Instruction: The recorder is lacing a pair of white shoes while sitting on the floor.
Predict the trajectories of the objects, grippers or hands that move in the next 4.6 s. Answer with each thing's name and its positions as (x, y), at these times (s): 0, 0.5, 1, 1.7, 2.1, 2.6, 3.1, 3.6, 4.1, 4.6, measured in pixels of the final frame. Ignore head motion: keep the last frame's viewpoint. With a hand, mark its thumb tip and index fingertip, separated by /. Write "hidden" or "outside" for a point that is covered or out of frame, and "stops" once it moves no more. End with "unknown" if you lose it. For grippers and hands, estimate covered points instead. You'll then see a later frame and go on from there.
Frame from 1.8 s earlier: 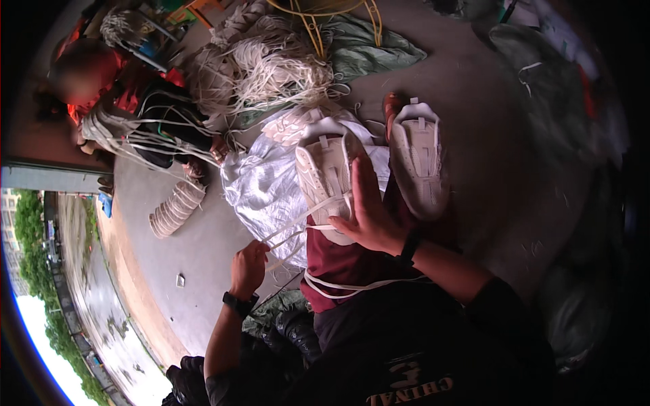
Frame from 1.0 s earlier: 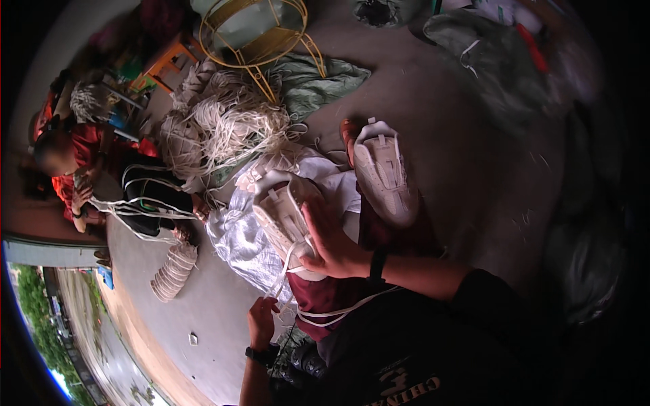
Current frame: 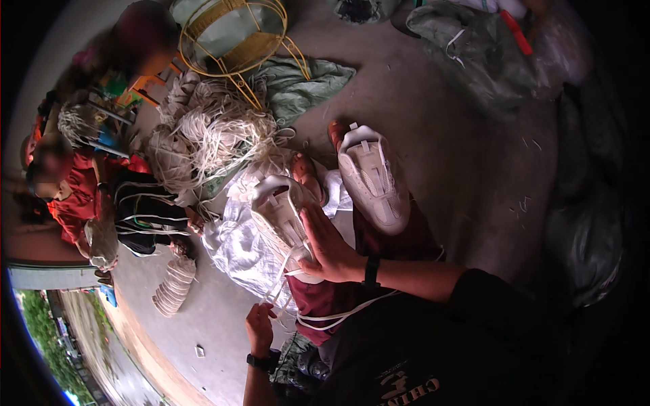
white sneaker: (284, 225) (277, 228) (266, 245) (248, 272) (239, 287) (236, 297) (232, 307) stops
white shoelace: (285, 263) (272, 259) (258, 267) (245, 287) (236, 299) (239, 304) (243, 310) (242, 312) (240, 312) (251, 301)
left hand: (265, 303)/(274, 305) (221, 287)/(227, 287) (178, 303)/(181, 303) (151, 349)/(153, 353) (140, 370)/(146, 373) (136, 392)/(141, 394) outside outside outside (150, 401)/(150, 401)
right hand: (304, 259)/(308, 208) (299, 255)/(302, 207) (292, 264)/(291, 218) unknown

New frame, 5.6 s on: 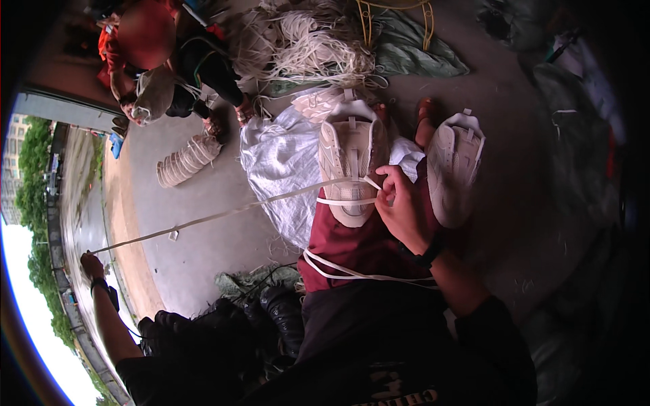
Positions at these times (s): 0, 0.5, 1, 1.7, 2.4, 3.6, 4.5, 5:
white shoelace: (317, 186) (325, 184) (324, 194) (321, 187) (317, 186) (318, 186) (323, 182) (305, 219)
left hand: (91, 243)/(94, 245) (91, 239)/(94, 242) (92, 245)/(95, 252) (95, 247)/(100, 254) (94, 244)/(101, 251) (99, 246)/(105, 250) (81, 240)/(85, 243) (109, 220)/(111, 219)
right hand: (383, 191)/(384, 171) (397, 199)/(391, 184) (417, 230)/(422, 228) (365, 205)/(372, 184) (399, 259)/(406, 254) (460, 251)/(469, 257) (363, 180)/(356, 166) (329, 220)/(336, 212)

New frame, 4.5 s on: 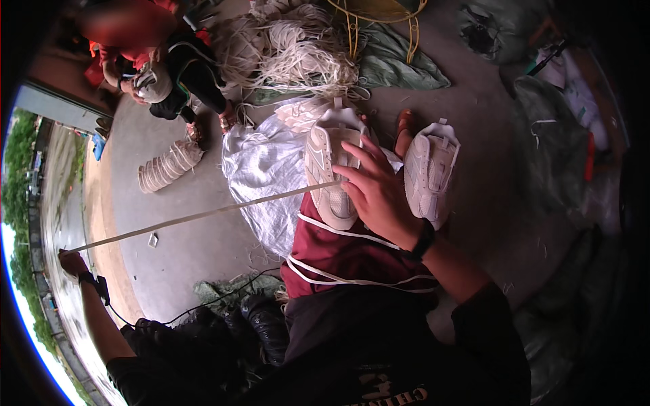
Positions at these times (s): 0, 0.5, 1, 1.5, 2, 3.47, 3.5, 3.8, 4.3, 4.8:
white shoelace: (305, 190) (291, 225) (337, 242) (348, 234) (354, 232) (329, 248) (327, 244) (329, 237) (334, 233) (338, 233)
left hand: (66, 244)/(69, 248) (94, 224)/(96, 223) (304, 188)/(306, 190) (329, 175)/(323, 181) (331, 177)/(328, 178) (334, 175)/(328, 174) (333, 175)/(327, 174) (336, 173)/(330, 172) (335, 168)/(328, 168) (337, 171)/(335, 168)
right hand: (349, 185)/(343, 171) (317, 222)/(324, 214) (328, 395)/(329, 379) (347, 357)/(348, 339) (361, 339)/(358, 319) (335, 228)/(332, 210) (341, 212)/(339, 192) (361, 162)/(383, 129) (349, 167)/(379, 129) (356, 167)/(388, 132)

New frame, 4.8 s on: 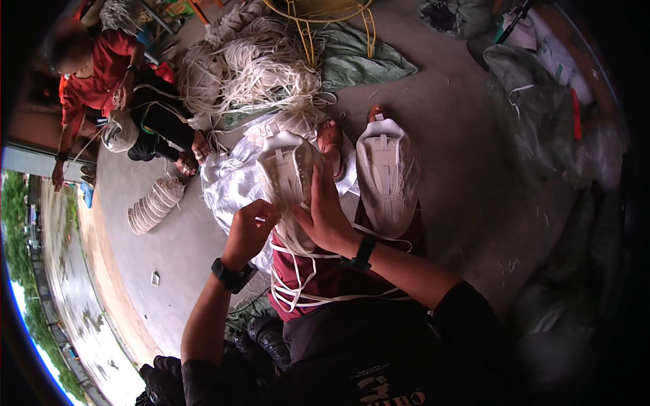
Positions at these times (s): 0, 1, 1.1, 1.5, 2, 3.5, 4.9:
white sneaker: (289, 190) (287, 192) (287, 192) hidden hidden hidden (279, 198)
left hand: (279, 214)/(278, 210) (271, 218)/(269, 212) (271, 219)/(269, 214) (268, 219)/(267, 214) (266, 220)/(265, 213) (253, 154)/(247, 150) (216, 190)/(221, 190)

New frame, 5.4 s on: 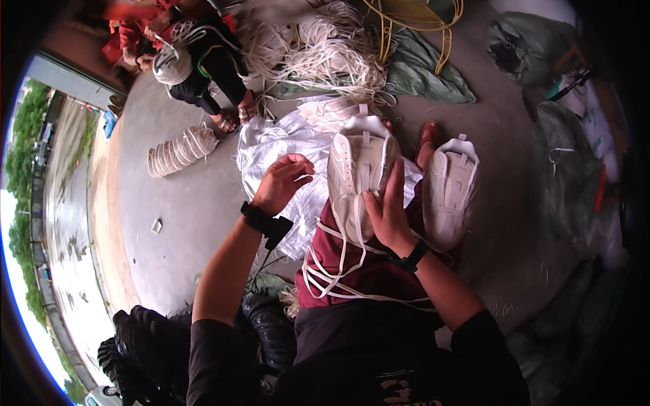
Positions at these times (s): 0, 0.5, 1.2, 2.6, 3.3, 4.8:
white sneaker: (362, 179) (355, 183) (346, 190) hidden (379, 171) (390, 173)
left hand: (302, 161)/(306, 160) (237, 208)/(241, 207) (203, 245)/(207, 245) (349, 196)/(350, 188) (373, 186)/(393, 166) (391, 177)/(391, 174)
right hand: (370, 192)/(401, 159) (358, 199)/(389, 165) (343, 208)/(374, 174) unknown

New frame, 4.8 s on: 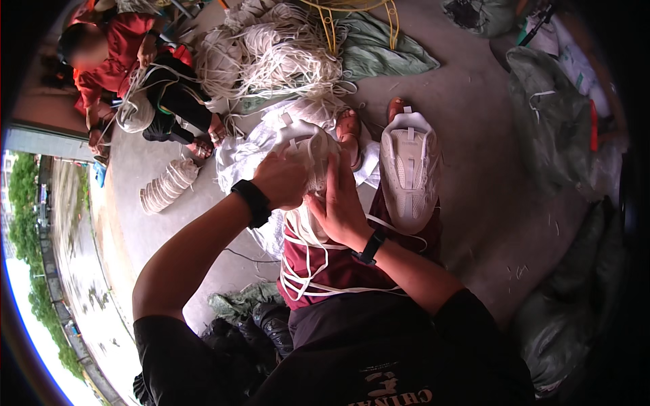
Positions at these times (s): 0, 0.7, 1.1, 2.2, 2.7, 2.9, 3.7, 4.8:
white sneaker: (313, 178) (312, 180) (311, 181) (305, 183) (298, 186) (292, 188) stops
white shoelace: (309, 254) (308, 257) (309, 258) (300, 255) (302, 247) (302, 247) (288, 223) (286, 222)
left hand: (293, 190)/(297, 185) (296, 191)/(301, 178) (303, 195)/(300, 179) (290, 173)/(286, 167) (283, 209)/(278, 212) (281, 215)/(273, 215) (262, 212)/(270, 229) (261, 213)/(269, 229)

